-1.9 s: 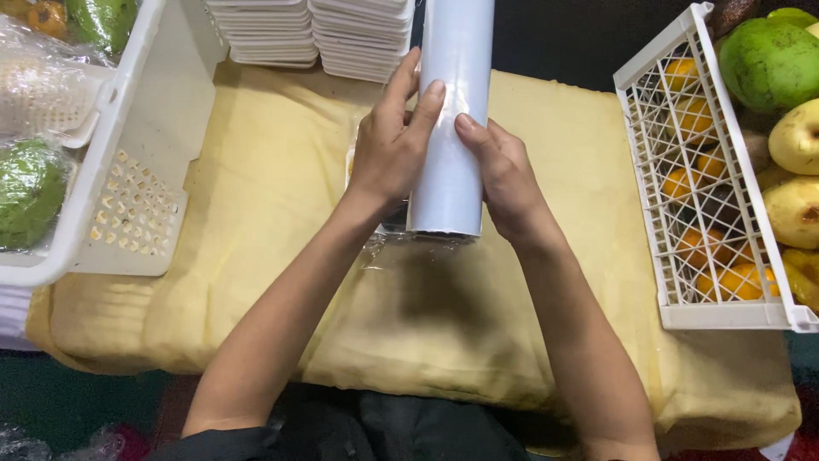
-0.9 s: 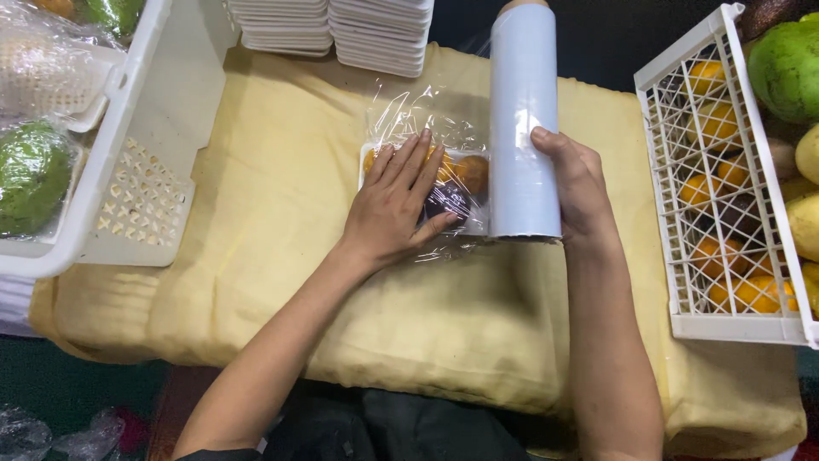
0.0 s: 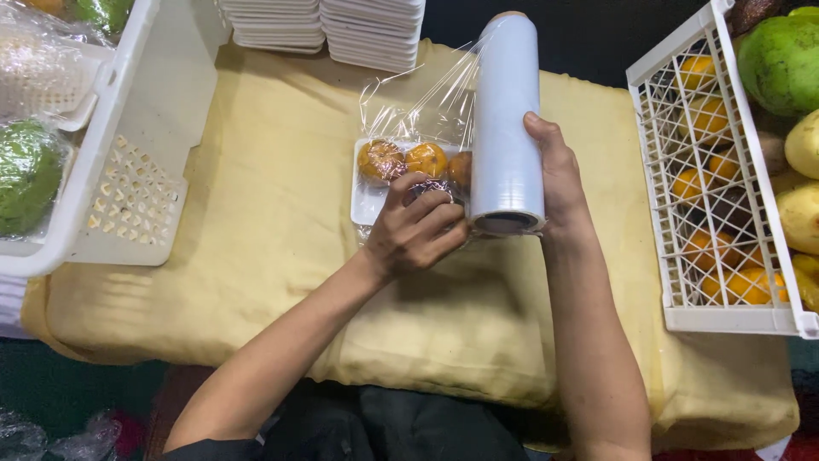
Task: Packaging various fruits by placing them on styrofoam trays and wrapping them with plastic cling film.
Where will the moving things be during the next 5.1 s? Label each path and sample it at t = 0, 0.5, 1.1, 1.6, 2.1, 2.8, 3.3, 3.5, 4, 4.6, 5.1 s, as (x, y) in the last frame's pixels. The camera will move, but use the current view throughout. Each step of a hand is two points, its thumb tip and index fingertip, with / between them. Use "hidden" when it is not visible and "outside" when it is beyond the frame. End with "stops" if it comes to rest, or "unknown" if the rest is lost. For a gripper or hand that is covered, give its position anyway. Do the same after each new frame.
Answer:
roll of cling film: (508, 124) (518, 125) (520, 121) (541, 129) (560, 155) (589, 184) (591, 184) (591, 183) (594, 182) stops
left hand: (468, 221)/(460, 229) (454, 216)/(442, 214) (447, 209)/(450, 221) (453, 225)/(438, 253) (466, 197)/(454, 136) (451, 247)/(457, 135) (540, 188)/(549, 157) (540, 169)/(544, 158) (548, 171)/(572, 177) (540, 158)/(564, 172) (545, 157)/(565, 160)
right hand: (522, 114)/(502, 133) (523, 121)/(511, 150) (523, 131)/(517, 140) (538, 148)/(563, 124) (576, 158)/(565, 151) (590, 171)/(615, 140) (596, 175)/(621, 147) (593, 174)/(618, 147) (603, 175)/(623, 148) (570, 197)/(571, 188) (602, 185)/(609, 156)

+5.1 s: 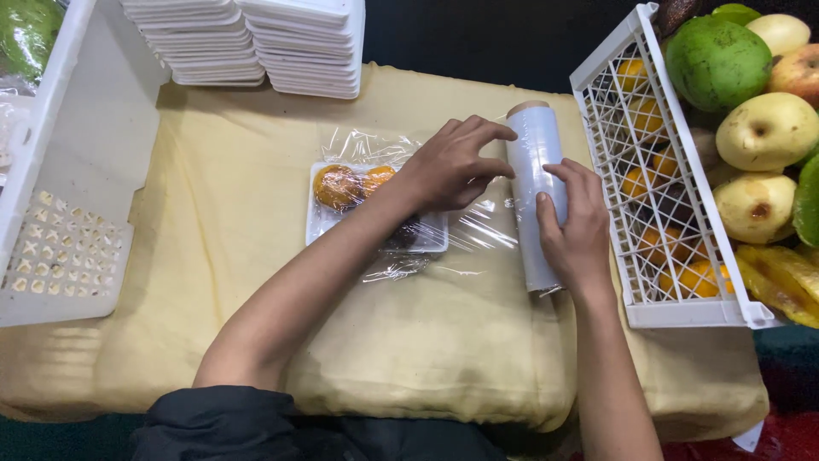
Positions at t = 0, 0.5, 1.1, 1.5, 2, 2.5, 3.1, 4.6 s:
left hand: (487, 172)/(506, 175) (516, 219)/(517, 208) (522, 222)/(533, 211) (522, 250)/(515, 238) (524, 269)/(518, 254) (472, 286)/(474, 281) (519, 184)/(530, 166) (510, 143)/(524, 158)
right hand: (543, 196)/(547, 167) (525, 178)/(566, 159) (528, 177)/(564, 160) (530, 178)/(565, 161) (530, 179)/(566, 160) (534, 179)/(568, 160) (544, 171)/(574, 162) (538, 182)/(550, 165)

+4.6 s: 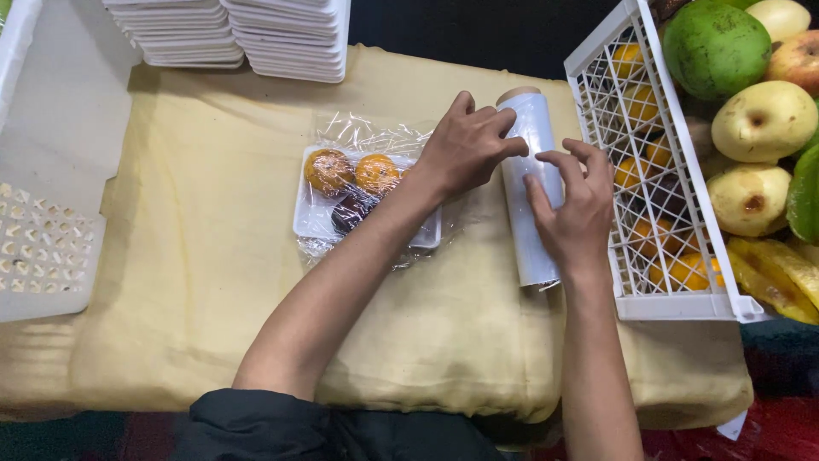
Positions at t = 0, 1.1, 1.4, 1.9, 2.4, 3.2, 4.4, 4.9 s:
roll of cling film: (531, 187) (526, 187) (526, 187) (527, 188) (530, 188) (530, 187) (553, 191) (553, 191)
left hand: (500, 133)/(514, 150) (494, 146)/(493, 164) (481, 133)/(485, 147) (513, 155)/(524, 128) (477, 97)/(489, 105) (482, 88)/(483, 102) (476, 66)/(487, 71) (447, 137)/(434, 137)
right hand: (529, 174)/(541, 157) (513, 191)/(526, 190) (515, 191)/(535, 197) (516, 180)/(534, 140) (523, 180)/(530, 145) (528, 178)/(536, 145) (481, 174)/(485, 122) (488, 185)/(481, 192)

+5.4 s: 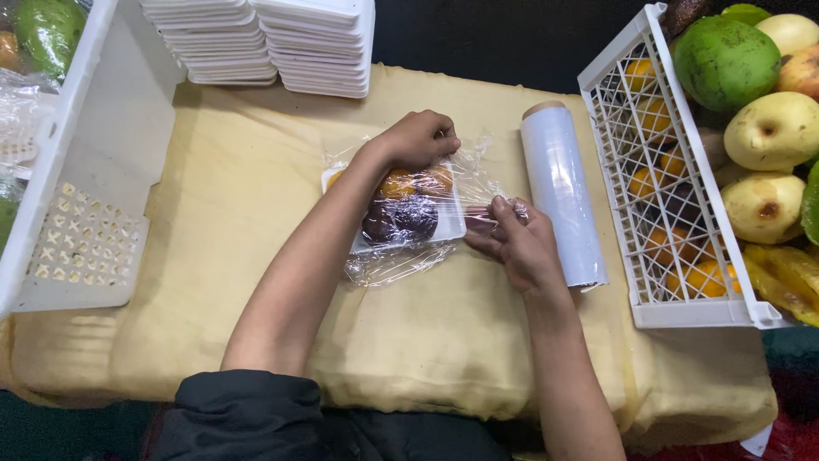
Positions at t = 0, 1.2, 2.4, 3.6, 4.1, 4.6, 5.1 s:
foam tray of oranges and dark fruit: (394, 205) (405, 196) (443, 183) (430, 185) (428, 181) (441, 155) (408, 170)
left hand: (459, 144)/(454, 150) (425, 111)/(471, 115) (428, 131)/(421, 149) (390, 147)/(430, 140) (391, 134)/(421, 141) (370, 123)/(367, 55) (362, 120)/(361, 122)
right hand: (491, 195)/(487, 209) (494, 185)/(485, 189) (521, 138)/(502, 142) (487, 152)/(451, 156) (397, 206)/(422, 145) (458, 169)/(488, 126) (460, 174)/(466, 146)

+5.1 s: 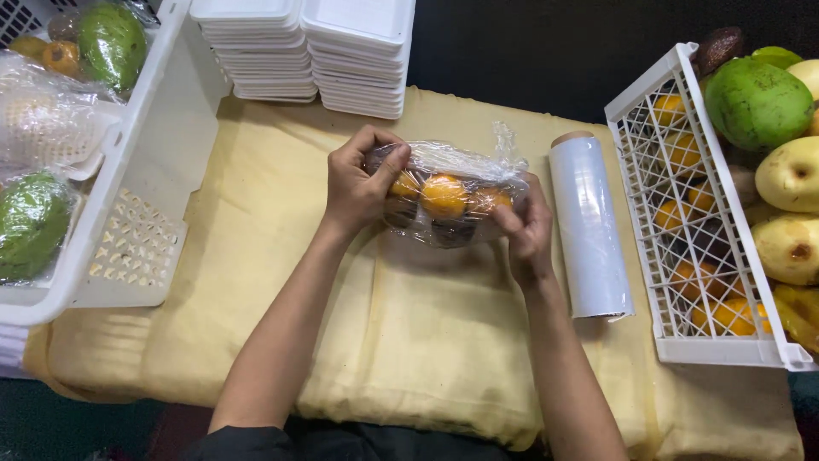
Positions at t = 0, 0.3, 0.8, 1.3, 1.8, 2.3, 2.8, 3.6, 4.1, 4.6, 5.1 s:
foam tray of oranges and dark fruit: (448, 195) (454, 202) (458, 208) (451, 217) (446, 207) (462, 161) (460, 178) (451, 222) (445, 205) stops
left hand: (408, 146)/(406, 147) (425, 159)/(422, 158) (407, 173)/(433, 184) (402, 176)/(423, 186) (386, 174)/(407, 147) (395, 160)/(374, 113) (414, 171)/(420, 155) (440, 207)/(442, 178) (432, 186)/(433, 174) (433, 184)/(435, 184) (438, 195)/(437, 196)
right hand: (498, 202)/(504, 174) (509, 170)/(499, 191) (521, 193)/(539, 143) (498, 207)/(470, 205) (399, 231)/(405, 161) (470, 154)/(499, 113) (495, 166)/(498, 154) (475, 195)/(485, 157) (477, 190)/(493, 156) (459, 189)/(460, 179) (476, 184)/(479, 184)

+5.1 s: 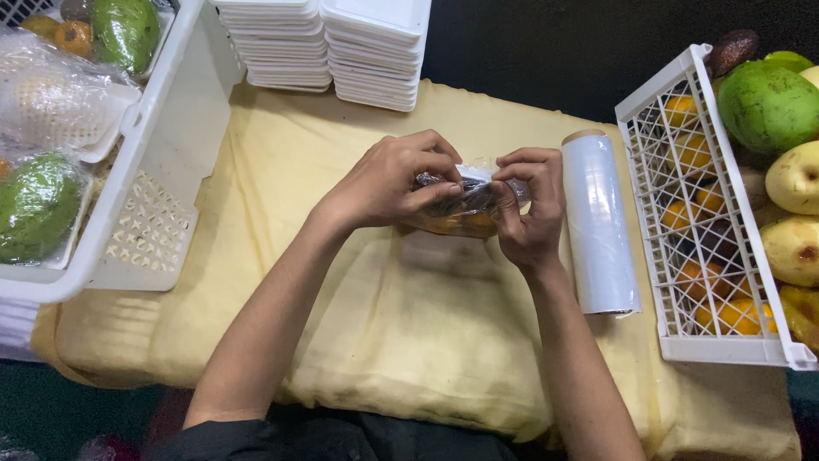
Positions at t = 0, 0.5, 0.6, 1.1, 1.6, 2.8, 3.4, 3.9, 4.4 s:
foam tray of oranges and dark fruit: (463, 200) (463, 204) (464, 206) (463, 203) (463, 207) (447, 197) (341, 136) (189, 76) outside
left hand: (457, 187)/(456, 188) (457, 184)/(447, 186) (456, 183)/(446, 184) (453, 174)/(445, 178) (453, 179)/(464, 179) (420, 172)/(387, 104) (355, 195)/(253, 131) (118, 63)/(102, 49) outside
right hand: (496, 176)/(498, 177) (501, 170)/(508, 173) (510, 171)/(507, 168) (485, 169)/(491, 172) (486, 175)/(479, 174) (500, 170)/(496, 155) (458, 157)/(440, 126) (324, 137)/(313, 60) (407, 126)/(410, 69)

